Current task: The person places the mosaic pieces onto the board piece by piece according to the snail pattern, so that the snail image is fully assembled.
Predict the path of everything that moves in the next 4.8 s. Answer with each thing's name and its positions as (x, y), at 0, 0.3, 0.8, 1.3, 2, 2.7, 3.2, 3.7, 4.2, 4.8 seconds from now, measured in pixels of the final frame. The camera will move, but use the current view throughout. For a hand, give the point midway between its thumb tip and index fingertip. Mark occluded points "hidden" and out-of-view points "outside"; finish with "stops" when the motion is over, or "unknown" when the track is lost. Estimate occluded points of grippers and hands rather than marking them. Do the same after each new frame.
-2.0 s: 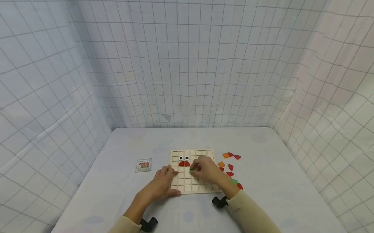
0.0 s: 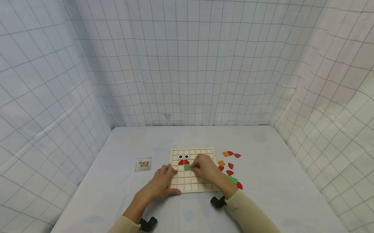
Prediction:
red quarter-circle tile: (231, 166) (231, 166) hidden hidden (231, 166) (221, 166) (205, 169) (191, 175) (186, 175) (186, 174)
right hand: (185, 169) (195, 166) (210, 165) (221, 166) (222, 166) (212, 166) (198, 171) (184, 176) (180, 177) (181, 176)

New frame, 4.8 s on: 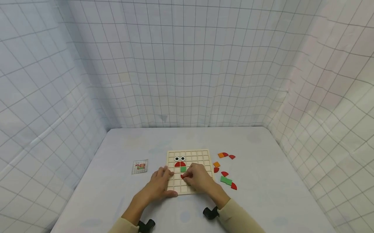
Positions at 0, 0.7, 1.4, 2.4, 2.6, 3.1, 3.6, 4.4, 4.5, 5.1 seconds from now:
green square tile: (224, 179) (224, 179) (224, 179) (224, 179) (223, 179) (223, 179) (221, 177) (207, 174) (205, 174) (194, 176)
right hand: (177, 178) (176, 176) (182, 175) (216, 181) (216, 182) (215, 181) (213, 179) (200, 176) (198, 176) (187, 177)

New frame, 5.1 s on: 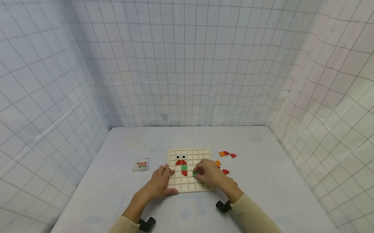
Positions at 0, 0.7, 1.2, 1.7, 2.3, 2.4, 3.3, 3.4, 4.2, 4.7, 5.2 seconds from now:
green square tile: (230, 180) (230, 180) (230, 180) (230, 180) (230, 180) (230, 180) (230, 180) (230, 180) (227, 178) (217, 176) (206, 174)
right hand: (188, 175) (185, 175) (184, 174) (184, 175) (196, 175) (200, 175) (222, 182) (223, 183) (219, 180) (209, 177) (199, 176)

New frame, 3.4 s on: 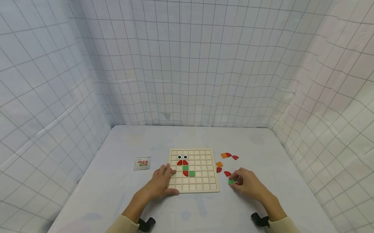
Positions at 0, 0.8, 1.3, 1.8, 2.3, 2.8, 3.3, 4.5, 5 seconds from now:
green square tile: (231, 182) (228, 180) (218, 177) (207, 175) (200, 174) stops
right hand: (224, 184) (220, 181) (210, 178) (200, 176) (193, 174) (191, 173) (190, 173) (211, 172) (216, 174)

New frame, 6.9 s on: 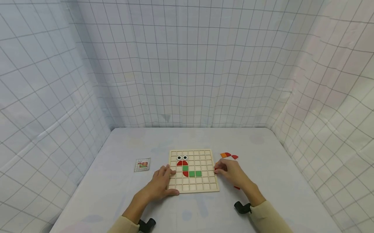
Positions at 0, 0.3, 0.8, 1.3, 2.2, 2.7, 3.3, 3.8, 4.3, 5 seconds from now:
red quarter-circle tile: (217, 170) (211, 172) (205, 172) stops
right hand: (209, 171) (203, 171) (198, 172) (197, 173) (198, 174) (200, 173) (209, 166) (212, 170) (210, 171) (209, 164)

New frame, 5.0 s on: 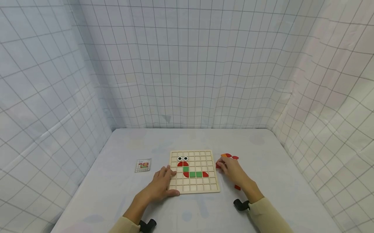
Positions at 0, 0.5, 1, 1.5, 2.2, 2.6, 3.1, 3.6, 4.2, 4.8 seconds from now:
red quarter-circle tile: (218, 166) (208, 164) (197, 163) (192, 163) stops
right hand: (210, 165) (202, 163) (192, 161) (186, 161) (186, 163) (185, 165) (186, 166) (192, 166) (216, 156) (228, 156)

